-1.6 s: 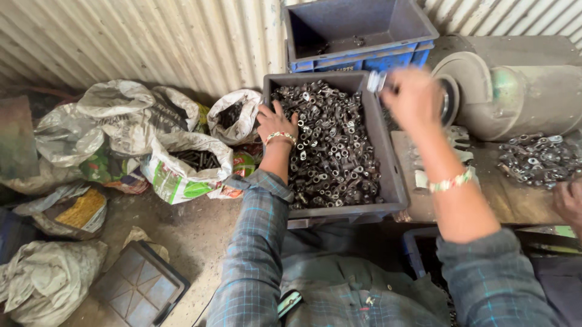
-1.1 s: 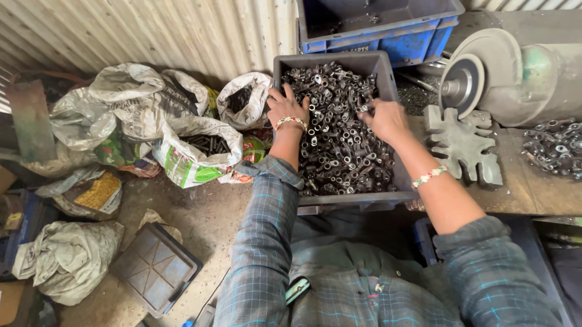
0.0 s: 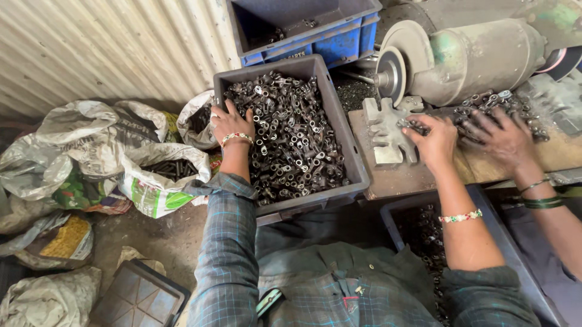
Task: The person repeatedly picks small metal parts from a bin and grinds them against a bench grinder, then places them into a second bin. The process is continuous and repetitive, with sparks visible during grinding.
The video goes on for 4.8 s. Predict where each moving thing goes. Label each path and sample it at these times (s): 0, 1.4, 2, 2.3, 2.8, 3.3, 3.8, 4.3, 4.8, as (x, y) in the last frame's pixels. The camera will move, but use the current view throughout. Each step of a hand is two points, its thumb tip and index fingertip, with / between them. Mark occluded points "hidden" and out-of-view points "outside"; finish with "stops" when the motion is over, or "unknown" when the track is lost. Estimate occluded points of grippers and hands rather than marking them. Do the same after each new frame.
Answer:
small metal rocker arm: (412, 125) (402, 112) (406, 111) (405, 108) (407, 113) (401, 110) (392, 132) (353, 147) hidden
right hand: (405, 130)/(411, 118) (400, 114)/(406, 105) (398, 115)/(410, 109) (397, 111)/(409, 106) (405, 116)/(408, 114) (391, 111)/(406, 112) (392, 132)/(397, 132) (351, 156)/(357, 144) (313, 85)/(318, 79)

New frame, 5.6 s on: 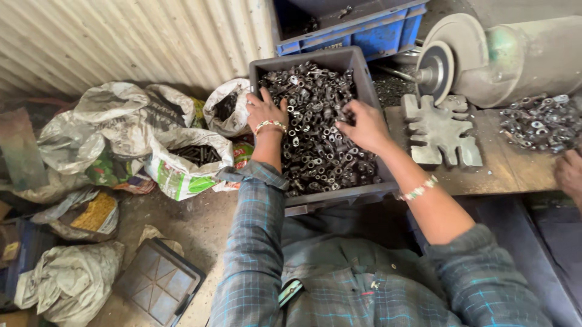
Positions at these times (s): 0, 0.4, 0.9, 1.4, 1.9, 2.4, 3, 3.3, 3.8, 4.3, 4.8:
small metal rocker arm: (346, 117) (452, 127) (455, 125) (446, 111) (450, 105) (447, 104) (447, 115) (441, 105) (438, 110) (430, 131) (363, 131)
right hand: (337, 126)/(346, 112) (436, 131)/(448, 121) (435, 128)/(452, 124) (430, 112)/(447, 113) (432, 108)/(448, 105) (432, 107)/(450, 102) (450, 116)/(452, 121) (430, 110)/(446, 106) (431, 113)/(445, 112) (434, 136)/(437, 141) (368, 139)/(365, 129)

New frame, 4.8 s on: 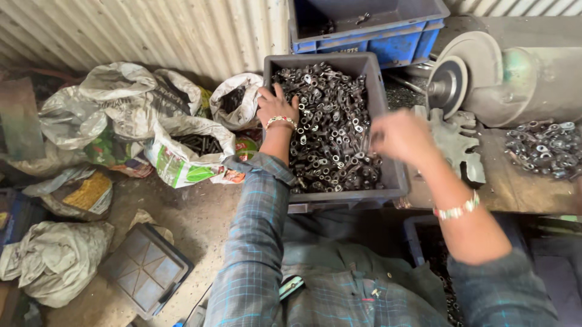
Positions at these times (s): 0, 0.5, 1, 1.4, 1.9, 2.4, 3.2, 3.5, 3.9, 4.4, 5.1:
small metal rocker arm: hidden hidden (351, 113) (447, 141) (451, 129) (450, 122) (452, 124) (449, 120) (446, 121) (424, 143) (395, 53)
right hand: (375, 147)/(374, 136) (344, 116)/(334, 104) (344, 119)/(349, 104) (441, 144)/(446, 134) (437, 128)/(453, 130) (439, 123)/(454, 120) (452, 131)/(455, 128) (436, 123)/(453, 121) (435, 120)/(449, 125) (429, 146)/(430, 149) (392, 75)/(397, 66)

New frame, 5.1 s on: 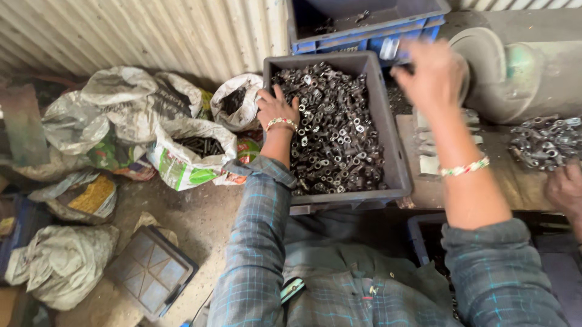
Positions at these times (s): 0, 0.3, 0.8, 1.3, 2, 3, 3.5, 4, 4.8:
small metal rocker arm: hidden hidden (353, 96) (362, 106) (374, 121) (451, 125) (450, 121) stops
left hand: (296, 99)/(273, 85) (296, 99)/(272, 86) (295, 100)/(272, 85) (396, 209)/(428, 186) (333, 112)/(321, 77) (299, 105)/(267, 88) stops
right hand: (392, 73)/(397, 64) (344, 108)/(345, 99) (339, 101)/(341, 93) (335, 114)/(338, 110) (364, 123)/(364, 116) (438, 126)/(452, 128) (442, 125)/(456, 120) (450, 124)/(463, 119) (438, 120)/(454, 119)

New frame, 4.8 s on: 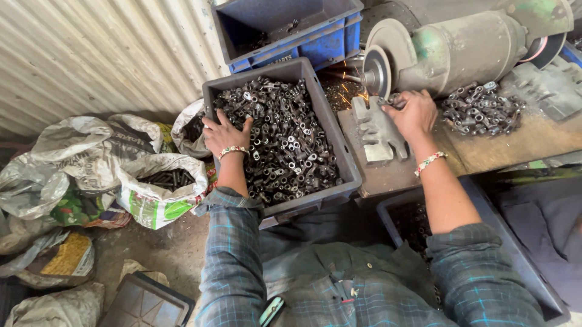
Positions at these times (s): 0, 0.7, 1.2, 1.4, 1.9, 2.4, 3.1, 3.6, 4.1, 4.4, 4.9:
small metal rocker arm: (392, 104) (393, 104) (397, 112) (347, 137) hidden hidden hidden hidden hidden hidden hidden
small metal rocker arm: hidden hidden hidden hidden hidden hidden (302, 113) (336, 124) (386, 132) (401, 114) (413, 107)
left hand: (252, 119)/(214, 108) (253, 117)/(215, 105) (254, 115)/(217, 106) (255, 114)/(219, 105) (257, 117)/(222, 108) (248, 118)/(211, 109) (245, 111)/(205, 101) (243, 112)/(207, 103) (248, 120)/(213, 111) stops
right hand: (382, 107)/(395, 104) (382, 107)/(395, 104) (386, 118)/(399, 118) (347, 148)/(355, 135) (302, 118)/(305, 110) (299, 120)/(301, 122) (308, 132)/(305, 124) (325, 133)/(329, 115) (377, 137)/(383, 126) (387, 119)/(399, 114) (395, 111)/(411, 109)

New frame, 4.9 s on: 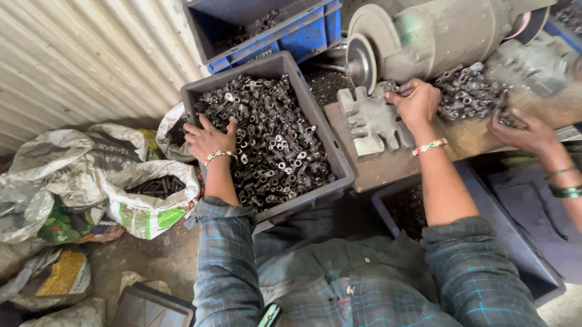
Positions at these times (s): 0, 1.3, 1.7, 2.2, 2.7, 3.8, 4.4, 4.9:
small metal rocker arm: (400, 92) (361, 90) (367, 95) (380, 91) (379, 92) (377, 97) (371, 111) (520, 70)
right hand: (383, 97)/(398, 94) (348, 98)/(362, 90) (354, 99)/(369, 86) (366, 98)/(381, 91) (367, 99)/(380, 94) (370, 104)/(384, 100) (365, 114)/(380, 114) (522, 59)/(526, 65)

